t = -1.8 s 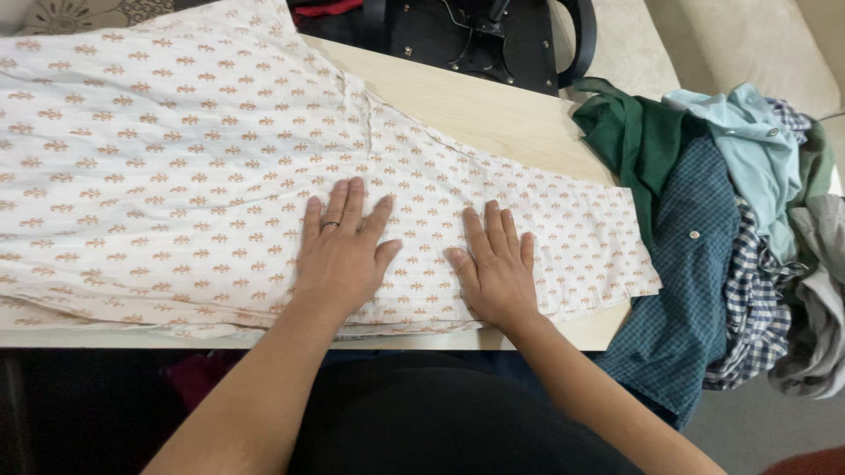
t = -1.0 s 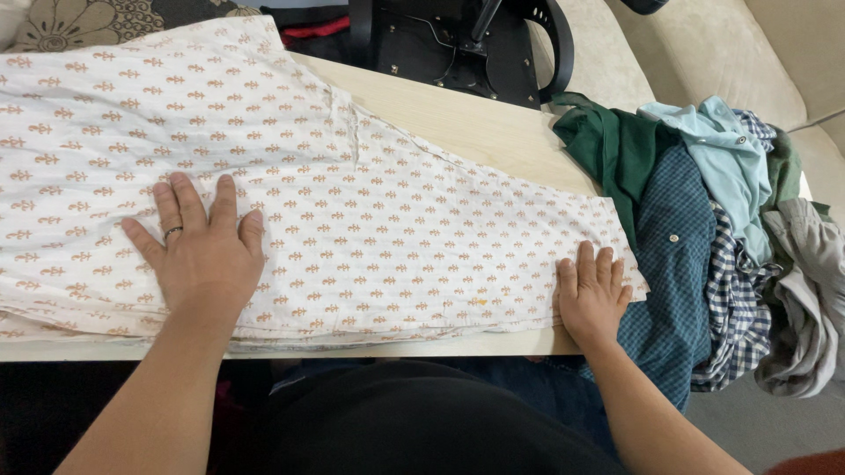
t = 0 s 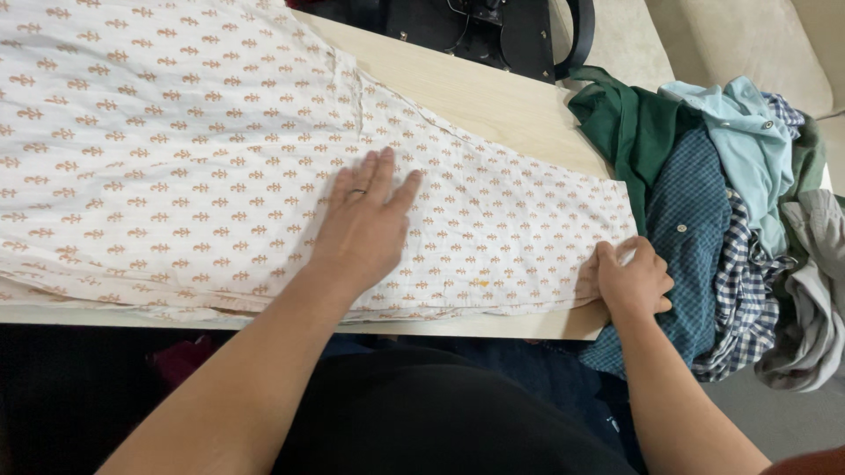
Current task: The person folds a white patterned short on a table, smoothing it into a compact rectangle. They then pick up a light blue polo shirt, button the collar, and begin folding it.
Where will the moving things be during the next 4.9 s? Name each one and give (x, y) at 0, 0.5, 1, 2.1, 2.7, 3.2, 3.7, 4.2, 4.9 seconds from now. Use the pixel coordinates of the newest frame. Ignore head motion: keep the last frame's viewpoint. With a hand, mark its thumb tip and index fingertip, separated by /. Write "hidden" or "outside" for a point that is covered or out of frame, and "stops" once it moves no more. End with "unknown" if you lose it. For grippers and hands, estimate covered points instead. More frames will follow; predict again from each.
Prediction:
white patterned shorts: (238, 172) (271, 178) (309, 184) (242, 177) (240, 180) (265, 201) (275, 194) (275, 196) (316, 213)
left hand: (405, 212)/(419, 171) (446, 260)/(454, 220) (504, 225)/(489, 205) (383, 183)/(370, 145) (436, 237)/(429, 185) (457, 263)/(447, 204) (456, 279)/(445, 182) (459, 275)/(444, 183) (414, 187)/(417, 149)
right hand: (599, 251)/(625, 249) (656, 247)/(666, 250) (682, 194)/(686, 186) (472, 257)/(505, 217) (444, 261)/(467, 212) (478, 265)/(500, 220) (483, 214)/(508, 177) (465, 234)/(491, 195) (515, 241)/(534, 205)

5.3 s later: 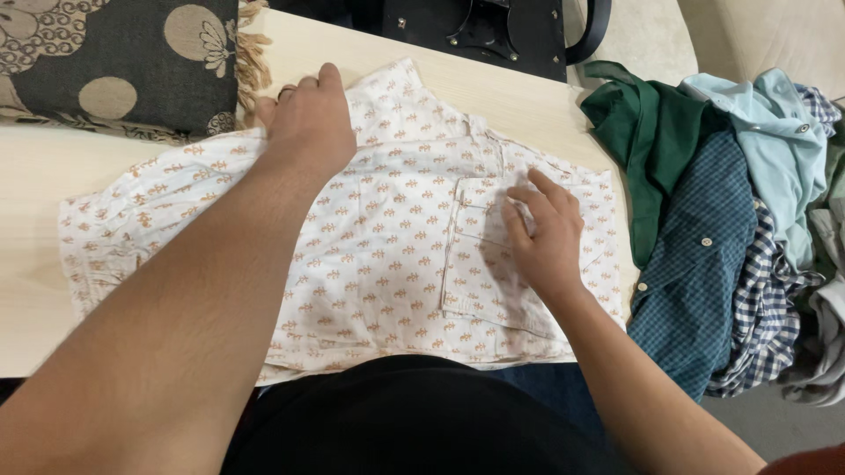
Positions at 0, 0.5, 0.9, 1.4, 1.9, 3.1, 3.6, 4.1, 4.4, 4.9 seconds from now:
white patterned shorts: (350, 237) (352, 249) (366, 254) (376, 259) (368, 265) (388, 262) (374, 257) (381, 262) (384, 261) (380, 266)
left hand: (338, 137)/(323, 93) (358, 132)/(390, 117) (339, 197)/(385, 173) (408, 218)/(405, 161) (395, 233)/(404, 170) (408, 237)/(398, 177) (351, 207)/(381, 188) (386, 206)/(395, 184) (402, 232)/(397, 164) (387, 233)/(374, 175)
right hand: (508, 210)/(511, 194) (440, 221)/(441, 194) (460, 209)/(446, 180) (449, 204)/(449, 196) (409, 207)/(438, 162) (453, 227)/(453, 217) (454, 227)/(454, 209) (429, 214)/(444, 194) (416, 233)/(464, 162) (461, 240)/(512, 185)

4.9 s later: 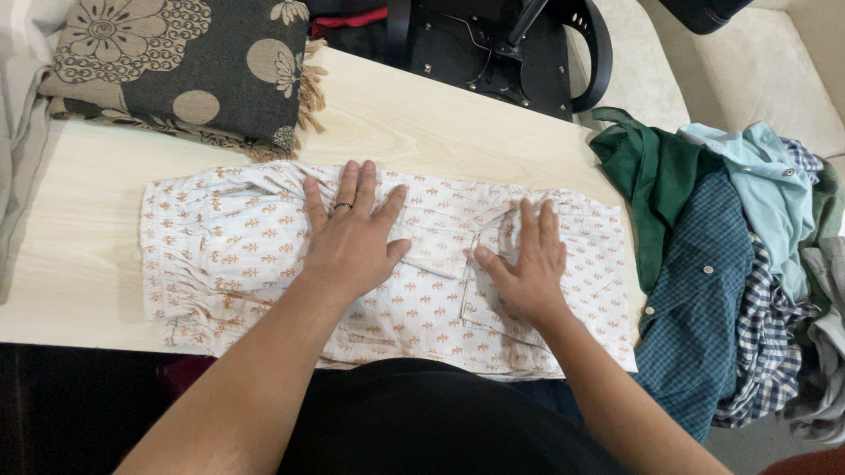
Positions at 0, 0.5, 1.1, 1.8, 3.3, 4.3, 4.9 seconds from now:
white patterned shorts: (403, 274) (411, 265) (424, 247) (422, 243) (432, 260) (416, 268) (424, 260)
left hand: (412, 243)/(402, 190) (419, 244)/(409, 194) (335, 206)/(329, 159) (318, 216)/(299, 176) (404, 200)/(433, 178) (480, 248)/(466, 203) (483, 233)/(473, 195)
right hand: (479, 253)/(527, 205) (550, 269)/(583, 243) (486, 246)/(515, 205) (478, 211)/(476, 200) (477, 176)/(489, 155) (501, 244)/(513, 200) (517, 258)/(531, 216)

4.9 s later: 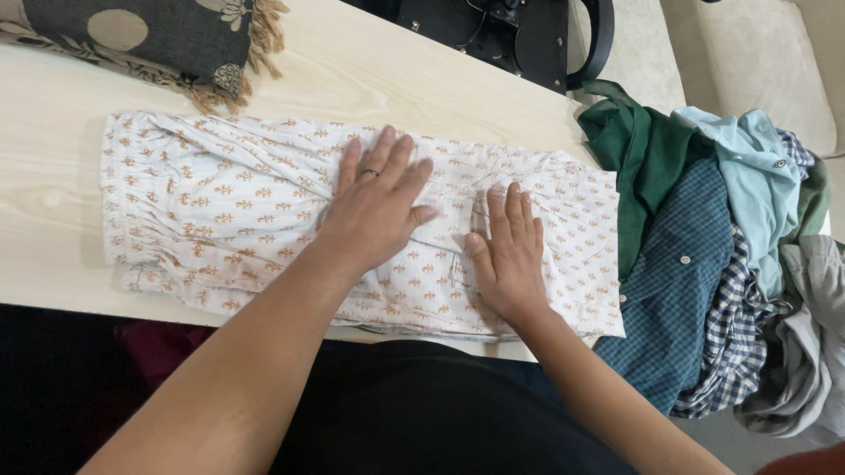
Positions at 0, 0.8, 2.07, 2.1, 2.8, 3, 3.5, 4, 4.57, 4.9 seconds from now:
white patterned shorts: (370, 231) (378, 230) (385, 232) (395, 233) (509, 245) (506, 245) (495, 235) (488, 236) (497, 243) (488, 245)
left hand: (435, 204)/(431, 162) (191, 149)/(141, 148) (425, 45)/(402, 46) (456, 52)/(422, 58) (488, 197)/(470, 135) (492, 228)/(472, 159) (497, 236)/(470, 164) (497, 225)/(467, 160) (489, 233)/(467, 164) (494, 232)/(499, 172)
right hand: (472, 235)/(493, 191) (395, 229)/(422, 179) (497, 113)/(437, 100) (522, 109)/(442, 94) (623, 213)/(614, 190) (619, 218)/(607, 202) (556, 227)/(599, 221) (543, 231)/(567, 243) (587, 226)/(615, 212) (494, 234)/(515, 186)

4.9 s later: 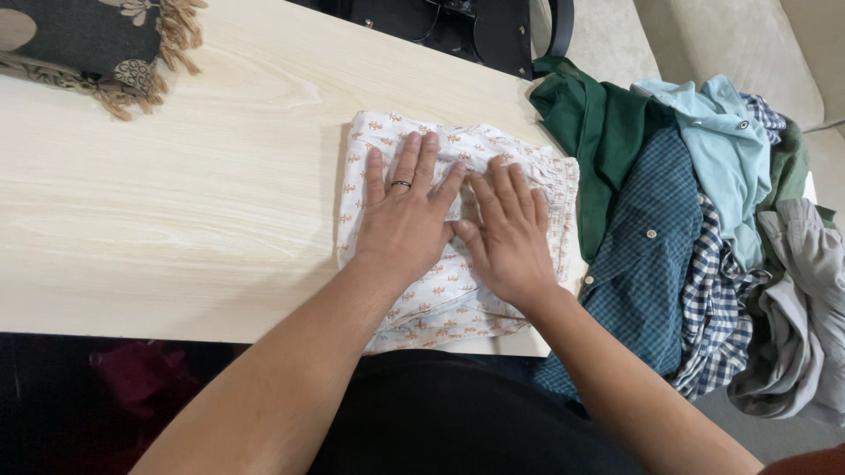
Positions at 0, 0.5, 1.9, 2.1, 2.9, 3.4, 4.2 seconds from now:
white patterned shorts: (456, 237) (449, 235) (450, 221) (450, 222) (454, 239) (445, 240) (439, 254)
left hand: (461, 223)/(459, 161) (430, 208)/(414, 153) (408, 195)/(413, 141) (410, 211)/(407, 165) (435, 208)/(431, 131) (405, 120)/(391, 88) (392, 143)/(392, 95)
right hand: (461, 225)/(478, 175) (458, 228)/(490, 174) (473, 202)/(493, 149) (471, 200)/(499, 158) (445, 203)/(474, 155) (464, 211)/(498, 166) (456, 214)/(487, 172)

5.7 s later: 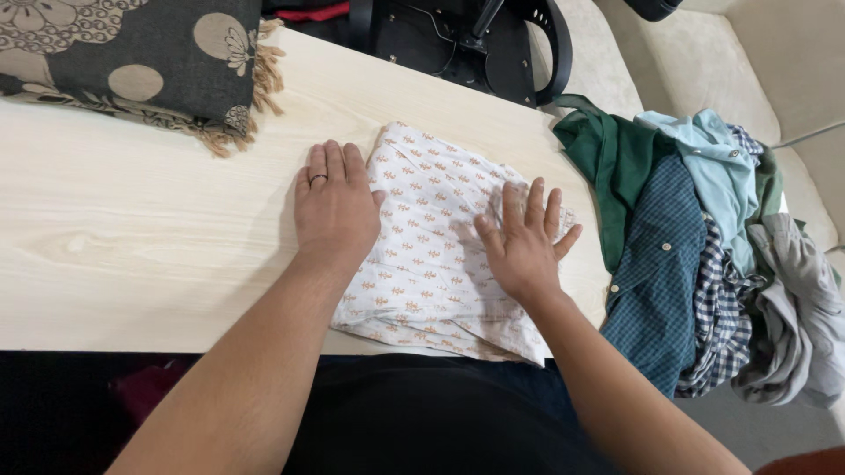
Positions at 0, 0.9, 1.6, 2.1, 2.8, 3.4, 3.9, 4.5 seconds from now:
white patterned shorts: (442, 251) (395, 182) (371, 191) (388, 194) (388, 194) (388, 194) (397, 184) (418, 191)
left hand: (381, 192)/(346, 145) (368, 165)/(371, 137) (384, 172)/(373, 113) (378, 183)/(364, 134) (391, 222)/(378, 176) (392, 214)/(386, 126) (342, 169)/(290, 121) (427, 151)/(415, 121)
right hand: (477, 220)/(508, 188) (418, 184)/(442, 149) (403, 189)/(431, 148) (448, 202)/(468, 163) (445, 229)/(464, 198) (428, 197)/(448, 156) (458, 180)/(481, 154) (454, 139)/(414, 137)

